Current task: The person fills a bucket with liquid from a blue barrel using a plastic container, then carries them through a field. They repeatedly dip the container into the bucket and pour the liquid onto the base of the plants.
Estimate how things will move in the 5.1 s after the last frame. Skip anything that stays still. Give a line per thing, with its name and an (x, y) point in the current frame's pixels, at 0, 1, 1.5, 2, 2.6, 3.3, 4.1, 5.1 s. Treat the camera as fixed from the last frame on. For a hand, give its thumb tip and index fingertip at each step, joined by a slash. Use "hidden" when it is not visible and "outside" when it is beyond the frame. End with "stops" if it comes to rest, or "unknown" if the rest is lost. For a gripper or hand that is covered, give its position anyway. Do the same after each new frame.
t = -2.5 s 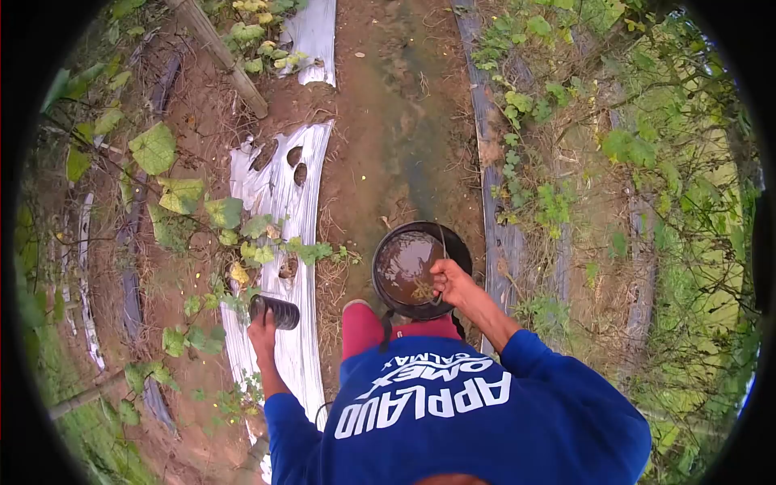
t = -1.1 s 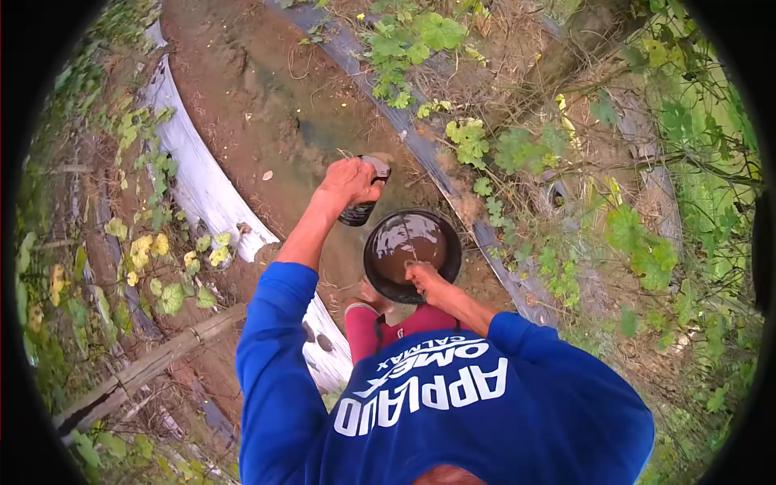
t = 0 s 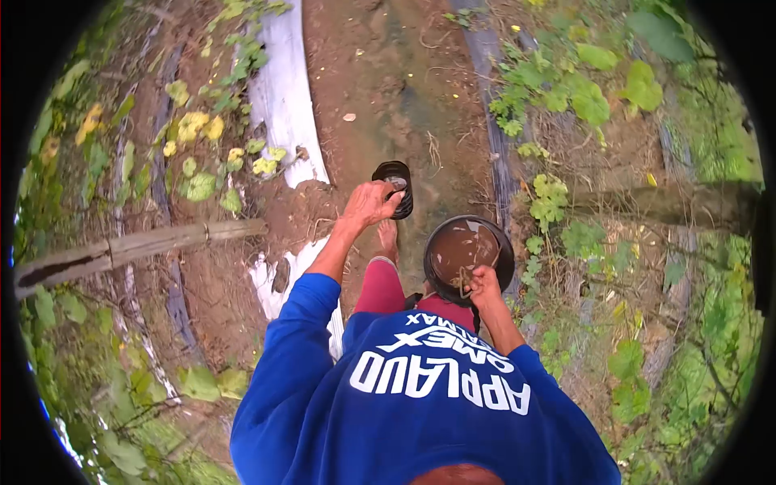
black bucket with rope handle: (468, 259) (382, 144) (383, 61) (380, 13) outside outside outside outside
dark ribbed plastic container: (393, 189) (271, 177) (328, 51) (391, 63) (369, 24) outside outside outside
left hand: (398, 192)/(388, 193) (271, 162)/(269, 166) (327, 54)/(321, 64) (395, 51)/(393, 64) (370, 16)/(368, 27) outside outside outside
right hand: (477, 268)/(482, 275) (414, 146)/(419, 149) (397, 67)/(400, 66) (386, 16)/(390, 15) outside outside outside outside

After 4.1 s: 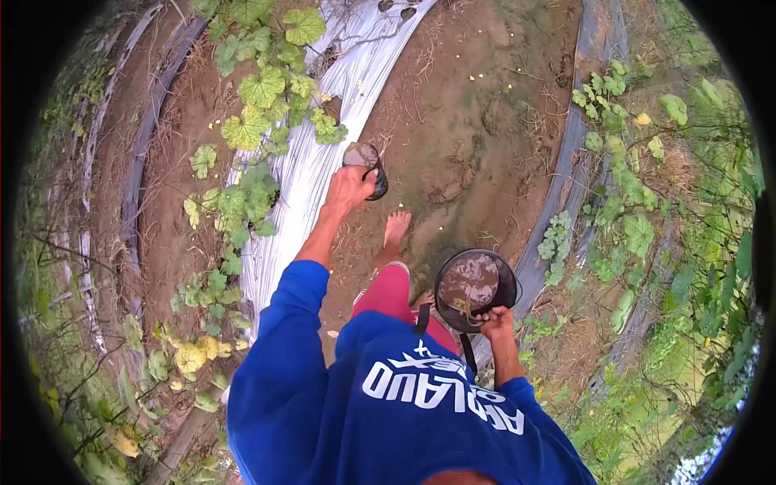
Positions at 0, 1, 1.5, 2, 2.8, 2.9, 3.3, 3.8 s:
black bucket with rope handle: (475, 290) (490, 216) (528, 251) (530, 273) (551, 181) (552, 166) (563, 118) (573, 112)
dark ribbed plastic container: (366, 172) (445, 131) (586, 214) (615, 223) (521, 1) outside (582, 29) (620, 46)
left hand: (375, 174)/(367, 177) (445, 137)/(433, 134) (584, 226)/(582, 216) (611, 231)/(607, 217) (524, 7)/(515, 3) (529, 3)/outside (589, 36)/(584, 33) (632, 58)/(626, 53)
right hand: (496, 305)/(499, 313) (495, 234)/(496, 239) (518, 254)/(520, 258) (523, 279)/(523, 282) (575, 218)/(574, 223) (576, 201)/(574, 204) (573, 143)/(571, 146) (574, 122)/(573, 124)

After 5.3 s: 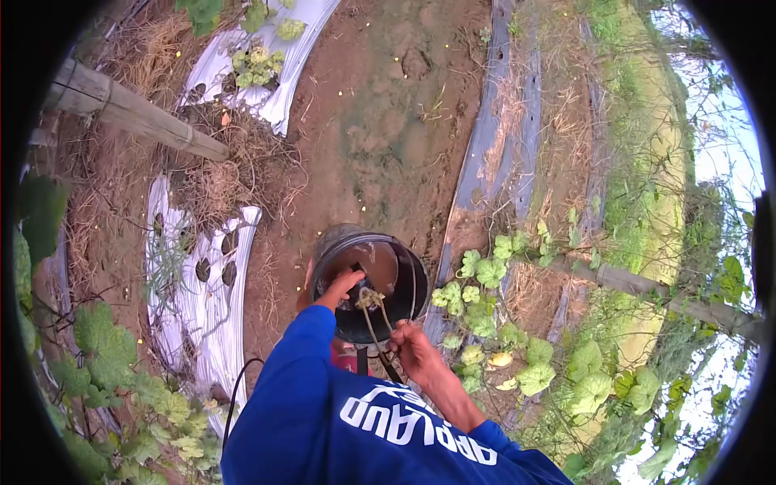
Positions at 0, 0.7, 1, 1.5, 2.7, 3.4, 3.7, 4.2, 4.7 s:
black bucket with rope handle: (370, 285) (352, 243) (387, 209) (447, 139) (470, 27) outside outside outside outside
dark ribbed plastic container: (354, 286) (338, 243) (371, 206) (350, 85) outside outside outside outside outside
left hand: (364, 278)/(356, 275) (353, 248)/(340, 247) (380, 214)/(368, 217) (364, 87)/(351, 98) outside outside outside outside outside
right hand: (395, 334)/(401, 328) (386, 274)/(393, 274) (413, 217)/(419, 219) (472, 141)/(477, 144) (501, 36)/(501, 39) outside outside outside outside

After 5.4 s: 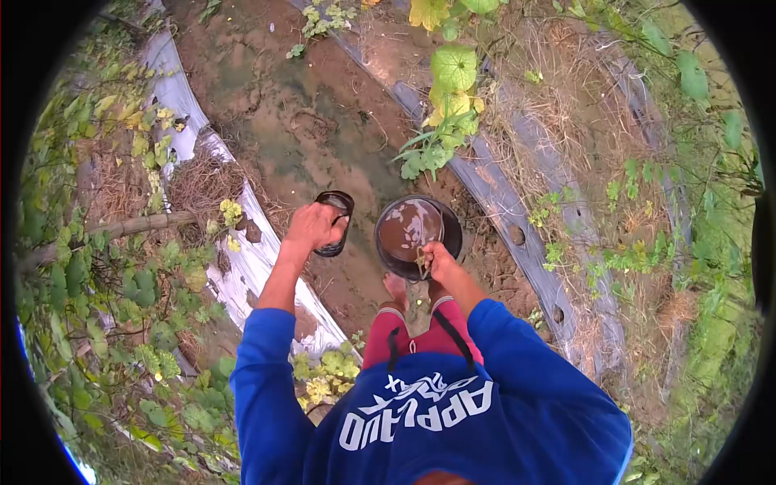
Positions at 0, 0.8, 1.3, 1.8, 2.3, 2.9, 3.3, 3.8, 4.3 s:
black bucket with rope handle: (417, 236) (401, 217) (391, 215) (382, 219) (380, 215) (375, 219) (362, 226) (312, 208) (237, 167)
dark ribbed plastic container: (332, 223) (393, 96) (370, 212) (388, 237) (392, 234) (378, 224) (296, 232) (226, 253) (199, 241)
left hand: (345, 220)/(334, 220) (399, 107)/(383, 104) (377, 218)/(371, 219) (393, 225)/(388, 231) (392, 220)/(385, 221) (385, 228)/(382, 235) (306, 238)/(304, 245) (221, 243)/(225, 248) (193, 238)/(200, 243)
right hand: (426, 244)/(429, 250) (422, 230)/(417, 241) (426, 228)/(420, 245) (422, 231)/(415, 246) (409, 228)/(403, 243) (400, 231)/(400, 252) (372, 218)/(381, 231) (321, 192)/(332, 197) (243, 152)/(253, 150)

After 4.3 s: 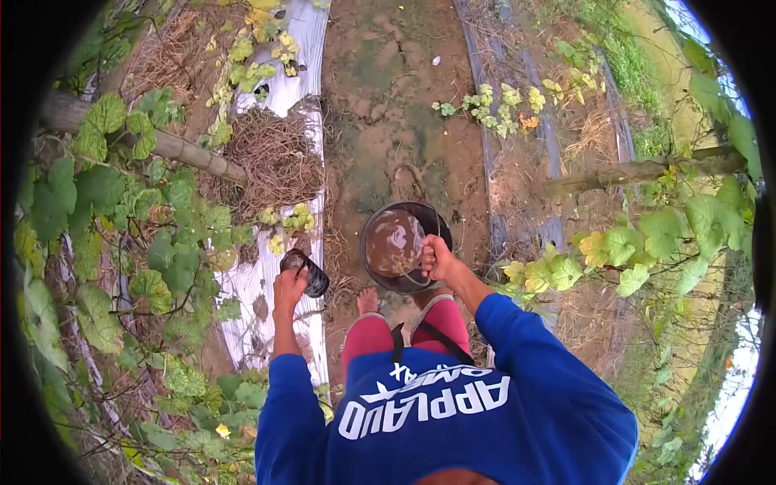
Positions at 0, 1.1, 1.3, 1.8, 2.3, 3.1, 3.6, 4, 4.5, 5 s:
black bucket with rope handle: (406, 246) (445, 126) (447, 115) (451, 110) (473, 140) (504, 167) (470, 112) (424, 43) outside outside
dark ribbed plastic container: (306, 274) (278, 53) (277, 46) (358, 30) (492, 75) (523, 82) (447, 58) (417, 53) (383, 29) (397, 6)
left hand: (305, 269)/(301, 273) (284, 41)/(274, 49) (285, 32)/(275, 41) (362, 27)/(350, 31) (502, 81)/(494, 79) (523, 87)/(512, 82) (452, 62)/(444, 65) (428, 52)/(418, 60) (389, 21)/(388, 30) outside/(391, 7)
right hand: (424, 240)/(437, 251) (461, 127)/(471, 134) (466, 117)/(476, 125) (464, 115)/(470, 125) (470, 139)/(472, 150) (506, 171)/(504, 179) (484, 117)/(486, 125) (439, 46)/(450, 52) outside outside

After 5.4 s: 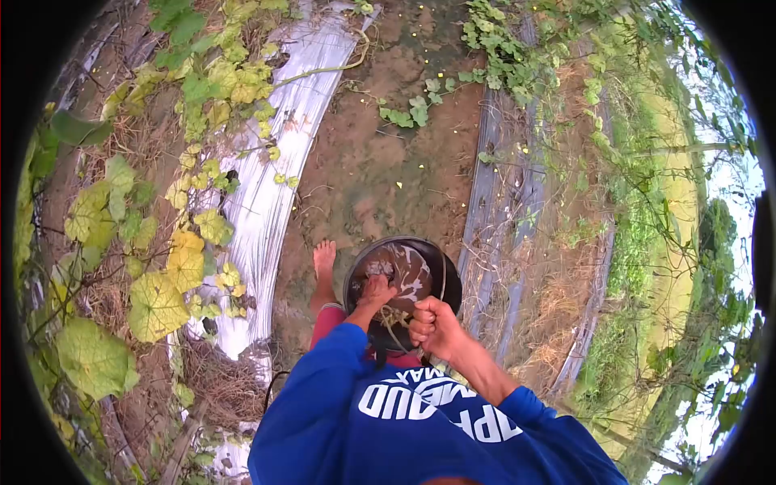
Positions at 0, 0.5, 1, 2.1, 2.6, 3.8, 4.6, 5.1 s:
black bucket with rope handle: (403, 291) (380, 230) (366, 216) (439, 179) (468, 130) (475, 39) (468, 35) (471, 43)
dark ribbed plastic container: (378, 279) (364, 207) (264, 161) (284, 159) (326, 41) outside outside outside
left hand: (394, 287)/(383, 282) (367, 227)/(358, 225) (275, 157)/(265, 163) (285, 150)/(277, 159) (331, 38)/(324, 43) outside outside (530, 2)/(525, 2)
right hand: (421, 303)/(436, 320) (400, 236)/(411, 251) (390, 216)/(400, 229) (458, 180)/(464, 190) (499, 142)/(499, 147) (487, 47)/(488, 48) (476, 46)/(473, 40) (473, 50)/(470, 45)

